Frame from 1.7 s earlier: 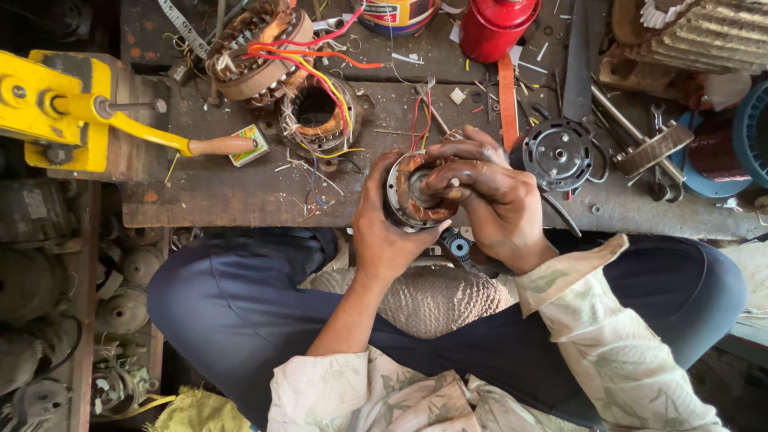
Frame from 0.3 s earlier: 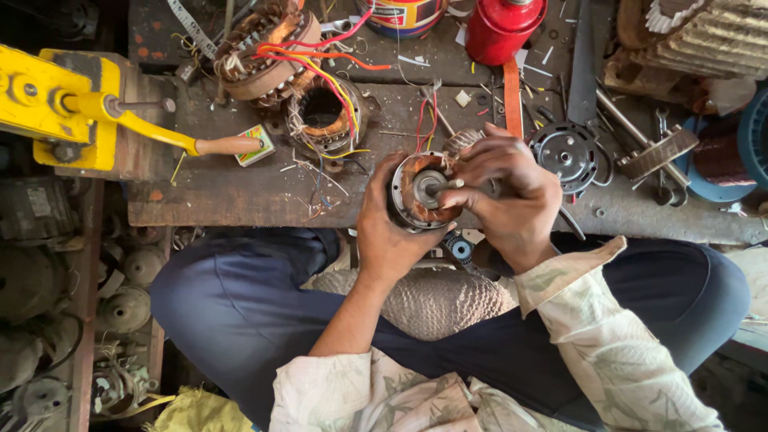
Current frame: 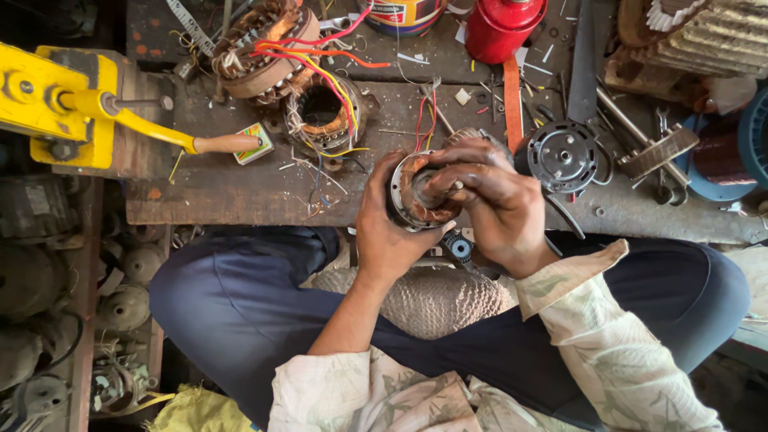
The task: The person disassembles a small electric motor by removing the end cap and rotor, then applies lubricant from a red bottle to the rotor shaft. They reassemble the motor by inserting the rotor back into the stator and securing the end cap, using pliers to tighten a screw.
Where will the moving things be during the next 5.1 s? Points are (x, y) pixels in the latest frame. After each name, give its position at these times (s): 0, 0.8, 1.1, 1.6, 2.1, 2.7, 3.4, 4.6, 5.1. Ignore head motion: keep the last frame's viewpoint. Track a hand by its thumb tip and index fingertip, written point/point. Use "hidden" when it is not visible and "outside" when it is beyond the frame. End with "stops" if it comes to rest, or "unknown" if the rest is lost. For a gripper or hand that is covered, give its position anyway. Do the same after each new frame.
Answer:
small electric motor with copper windings: (424, 190) (426, 191) (425, 189) (427, 191) (428, 192) (425, 188) (411, 187) stops
left hand: (446, 220)/(394, 154) (453, 220)/(393, 154) (449, 222)/(396, 154) (450, 222)/(397, 156) (448, 222)/(396, 155) (446, 222)/(393, 156) (447, 225)/(375, 156) (417, 246)/(380, 224) (428, 274)/(420, 254)
right hand: (448, 194)/(443, 175) (430, 224)/(480, 147) (450, 192)/(442, 179) (448, 193)/(440, 182) (453, 192)/(438, 180) (534, 146)/(538, 131) (552, 35)/(542, 30) (522, 188)/(508, 166) (448, 273)/(457, 249)

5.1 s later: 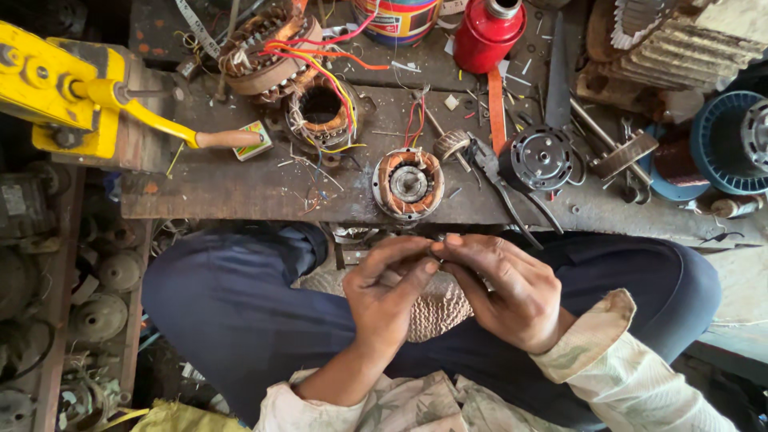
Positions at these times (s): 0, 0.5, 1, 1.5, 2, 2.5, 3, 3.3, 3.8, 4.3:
small dark metal washer: (439, 241) (446, 269) (447, 266) (447, 261) (439, 259) (447, 264) (444, 266) (448, 263) hidden hidden
left hand: (428, 269)/(421, 249) (439, 280)/(435, 261) (440, 272)/(440, 255) (434, 268)/(435, 256) (429, 266)/(423, 260) (438, 268)/(437, 261) (436, 276)/(434, 272) (436, 270)/(433, 262) (430, 276)/(423, 289) (414, 273)/(411, 253)
right hand: (449, 263)/(460, 237) (448, 280)/(459, 249) (449, 278)/(459, 257) (455, 271)/(463, 254) (447, 267)/(450, 250) (463, 269)/(460, 263) (458, 273)/(453, 263) (457, 273)/(453, 250) (485, 239)/(477, 220) (471, 251)/(468, 240)

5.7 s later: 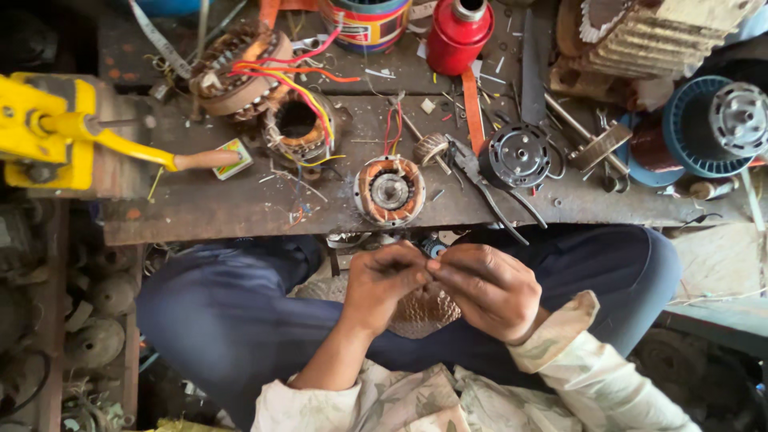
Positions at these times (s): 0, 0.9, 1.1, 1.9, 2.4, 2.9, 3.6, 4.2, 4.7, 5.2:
left hand: (425, 273)/(426, 269) (400, 207)/(390, 194) (404, 214)/(396, 198) (403, 206)/(396, 190) (409, 221)/(386, 179) (397, 242)/(368, 215) (390, 246)/(358, 225) (449, 279)/(442, 269) (449, 291)/(448, 279) (429, 296)/(423, 263)
right hand: (436, 279)/(435, 261) (402, 216)/(395, 191) (407, 218)/(400, 201) (584, 85)/(596, 57) (514, 53)/(519, 48) (532, 22)/(531, 23) (527, 16)/(542, 14) (478, 283)/(474, 264) (469, 289)/(477, 275) (452, 312)/(450, 288)

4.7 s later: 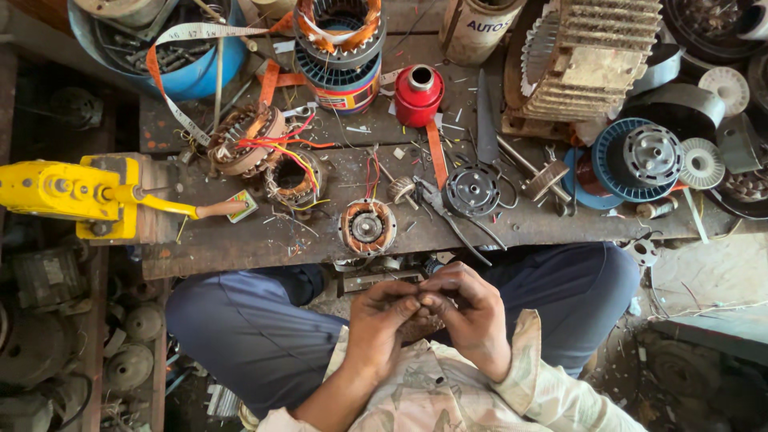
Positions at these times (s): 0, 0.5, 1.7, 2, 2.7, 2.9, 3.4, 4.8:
small electric motor with copper windings: (367, 227) (367, 227) (370, 228) (370, 228) (362, 231) (372, 233) (371, 233) (387, 248)
black round motor end cap: (473, 191) (473, 191) (473, 191) (473, 191) (385, 229) (367, 233) (372, 234) (388, 278)
left hand: (412, 303)/(411, 292) (398, 309)/(392, 281) (351, 240)/(336, 213) (353, 246)/(331, 215) (379, 256)/(333, 213) (380, 257)/(337, 215) (358, 258)/(335, 204) (383, 304)/(361, 225)
right hand: (422, 298)/(426, 286) (412, 319)/(407, 298) (372, 240)/(372, 225) (370, 244)/(368, 215) (374, 274)/(413, 186) (362, 273)/(379, 186) (366, 264)/(380, 199) (400, 305)/(404, 223)

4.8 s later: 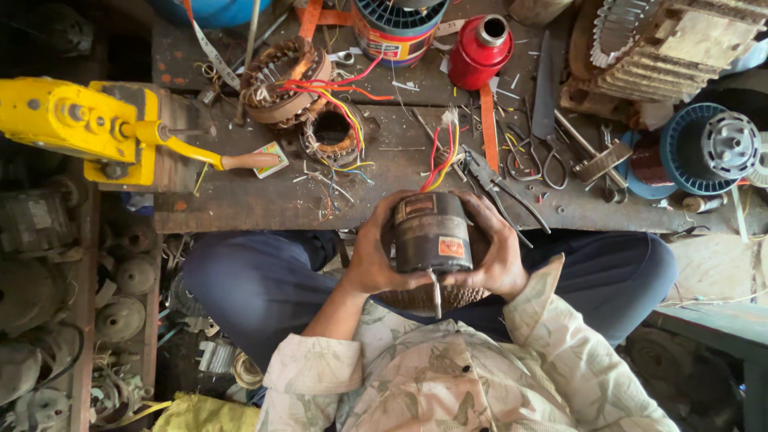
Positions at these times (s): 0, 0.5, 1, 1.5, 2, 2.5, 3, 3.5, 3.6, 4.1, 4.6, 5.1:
small electric motor with copper windings: (430, 220) (395, 188) (397, 186) stops
black round motor end cap: (433, 252) (416, 203) stops
left hand: (430, 279)/(412, 190) (425, 212)/(369, 164) (428, 213)/(374, 165) (423, 217)/(376, 162) (422, 218)/(373, 163) stops
right hand: (446, 282)/(457, 194) (441, 228)/(449, 226) (447, 220)/(444, 235) (453, 217)/(446, 241) (441, 212)/(449, 242) (446, 212)/(445, 244) (443, 212)/(439, 243) (447, 221)/(446, 217) (438, 212)/(427, 226) (439, 213)/(438, 221) (441, 217)/(439, 220) (439, 226)/(443, 222)

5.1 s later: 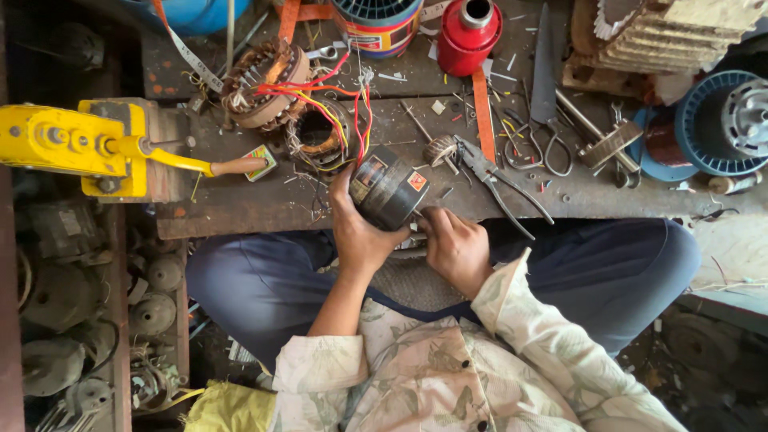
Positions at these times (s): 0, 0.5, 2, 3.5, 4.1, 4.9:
small electric motor with copper windings: (383, 184) (381, 187) (382, 186) (379, 187) (379, 187) (447, 262)
left hand: (407, 220)/(348, 166) (406, 221)/(349, 167) (407, 220)/(348, 168) (404, 222)/(344, 168) (409, 220)/(344, 169) (451, 296)/(444, 308)
right hand: (425, 223)/(430, 218) (419, 227)/(424, 214) (428, 210)/(423, 230) (427, 212)/(423, 211) (426, 217)/(423, 212) (481, 243)/(447, 238)

